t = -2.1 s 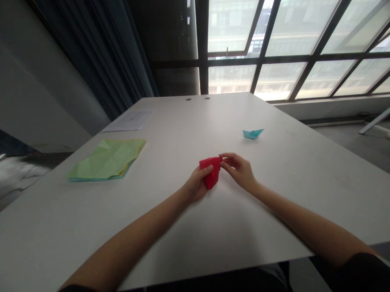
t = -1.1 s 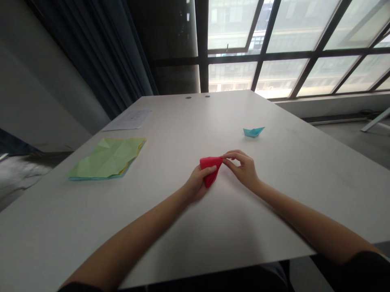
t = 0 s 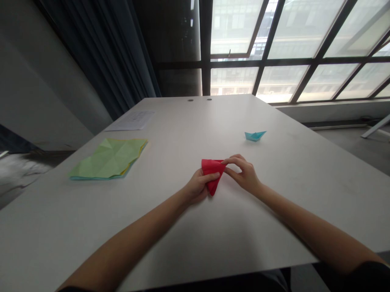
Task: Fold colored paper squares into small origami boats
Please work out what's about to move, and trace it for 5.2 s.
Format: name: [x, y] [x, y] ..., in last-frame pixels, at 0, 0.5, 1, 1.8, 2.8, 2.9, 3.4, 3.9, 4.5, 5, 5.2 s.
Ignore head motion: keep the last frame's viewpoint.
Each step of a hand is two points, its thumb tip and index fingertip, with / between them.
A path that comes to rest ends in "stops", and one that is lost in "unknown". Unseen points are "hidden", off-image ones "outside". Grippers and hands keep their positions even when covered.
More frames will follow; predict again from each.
red origami paper boat: [213, 174] [213, 172] [217, 165] [214, 167] [210, 168] [211, 166] [215, 166] [214, 163] [215, 172] stops
left hand: [221, 174]/[221, 168] [220, 174]/[221, 168] [212, 161]/[216, 155] [214, 165]/[210, 167] [204, 157]/[201, 160] [205, 157]/[201, 161] [210, 161]/[210, 164] [206, 160]/[204, 160] [215, 178]/[215, 169] [213, 182]/[217, 177] [214, 179]/[217, 176]
right hand: [225, 169]/[222, 165] [225, 168]/[221, 161] [231, 158]/[228, 149] [222, 167]/[220, 163] [216, 171]/[214, 173] [218, 168]/[217, 171] [223, 164]/[220, 167] [227, 159]/[221, 157] [224, 177]/[218, 175] [226, 178]/[222, 178] [227, 177]/[221, 178]

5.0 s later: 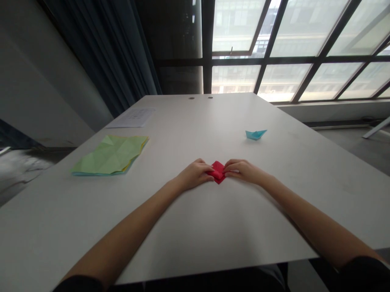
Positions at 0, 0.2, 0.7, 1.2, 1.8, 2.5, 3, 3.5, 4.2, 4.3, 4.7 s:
left hand: [214, 179]/[217, 174] [214, 176]/[217, 173] [211, 170]/[216, 168] [210, 168]/[213, 167] [211, 167]/[216, 167] [214, 182]/[219, 170] [214, 180]/[217, 177] [216, 188]/[218, 175] [213, 167]/[213, 164] [212, 169]/[213, 166] [210, 171]/[214, 168]
right hand: [226, 175]/[222, 175] [227, 174]/[221, 175] [226, 168]/[221, 166] [225, 165]/[220, 164] [225, 167]/[218, 166] [224, 172]/[220, 167] [227, 172]/[220, 168] [226, 180]/[220, 173] [224, 165]/[224, 168] [224, 167]/[225, 171] [225, 171]/[225, 172]

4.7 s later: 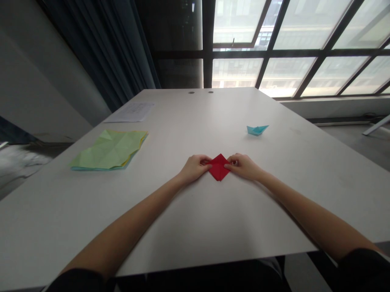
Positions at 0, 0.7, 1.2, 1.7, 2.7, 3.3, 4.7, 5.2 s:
red origami paper boat: [219, 167] [220, 169] [222, 172] [223, 171] [223, 170] [220, 170] [222, 158] [218, 159]
left hand: [211, 166]/[215, 163] [210, 168]/[216, 167] [214, 173]/[219, 173] [224, 176]/[219, 173] [223, 176]/[218, 169] [217, 177]/[219, 167] [215, 160]/[218, 154] [219, 163]/[212, 152]
right hand: [226, 166]/[227, 167] [230, 166]/[225, 165] [233, 169]/[226, 170] [227, 168]/[226, 170] [234, 169]/[232, 169] [226, 168]/[223, 168] [231, 158]/[225, 154] [222, 162]/[223, 152]

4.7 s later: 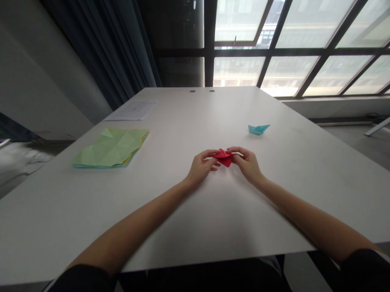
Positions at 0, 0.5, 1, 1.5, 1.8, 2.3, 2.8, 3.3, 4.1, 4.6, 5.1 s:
left hand: [216, 159]/[220, 154] [221, 162]/[214, 151] [219, 159]/[219, 158] [220, 161]/[221, 158] [214, 157]/[214, 154] [208, 160]/[213, 161] [215, 168]/[219, 163] [220, 167]/[222, 154] [222, 164]/[223, 152] [223, 166]/[227, 153] [214, 156]/[222, 153]
right hand: [232, 157]/[227, 154] [224, 161]/[225, 151] [226, 160]/[224, 156] [226, 159]/[226, 159] [230, 156]/[231, 155] [236, 160]/[227, 153] [232, 162]/[224, 157] [230, 164]/[225, 163] [227, 161]/[223, 156] [231, 153]/[227, 156] [228, 156]/[222, 156]

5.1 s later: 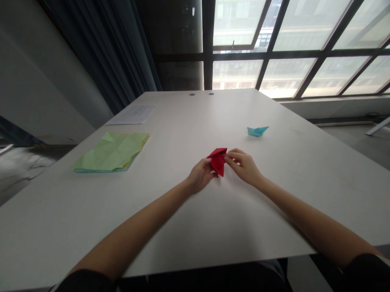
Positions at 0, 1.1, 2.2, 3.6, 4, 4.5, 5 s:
left hand: [212, 160]/[220, 156] [222, 163]/[224, 154] [217, 160]/[218, 158] [215, 161]/[212, 163] [212, 157]/[208, 162] [215, 162]/[215, 157] [214, 165]/[215, 164]
right hand: [226, 159]/[220, 160] [224, 163]/[221, 161] [221, 163]/[224, 150] [226, 159]/[226, 161] [227, 161]/[225, 152] [230, 157]/[229, 157] [230, 163]/[224, 163]

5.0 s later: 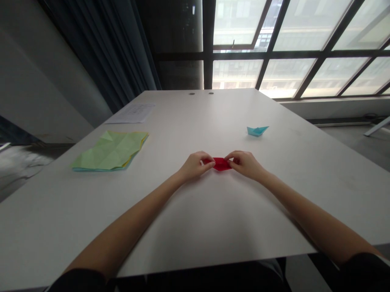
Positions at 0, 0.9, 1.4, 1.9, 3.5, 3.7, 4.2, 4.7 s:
red origami paper boat: [221, 164] [215, 164] [220, 163] [220, 163] hidden [268, 136] [273, 135] [273, 135]
left hand: [215, 164]/[216, 163] [216, 170]/[214, 163] [215, 168]/[214, 161] [199, 158]/[196, 147] unknown
right hand: [231, 162]/[224, 162] [220, 170]/[220, 169] [234, 146]/[230, 147] [236, 157]/[233, 146] unknown

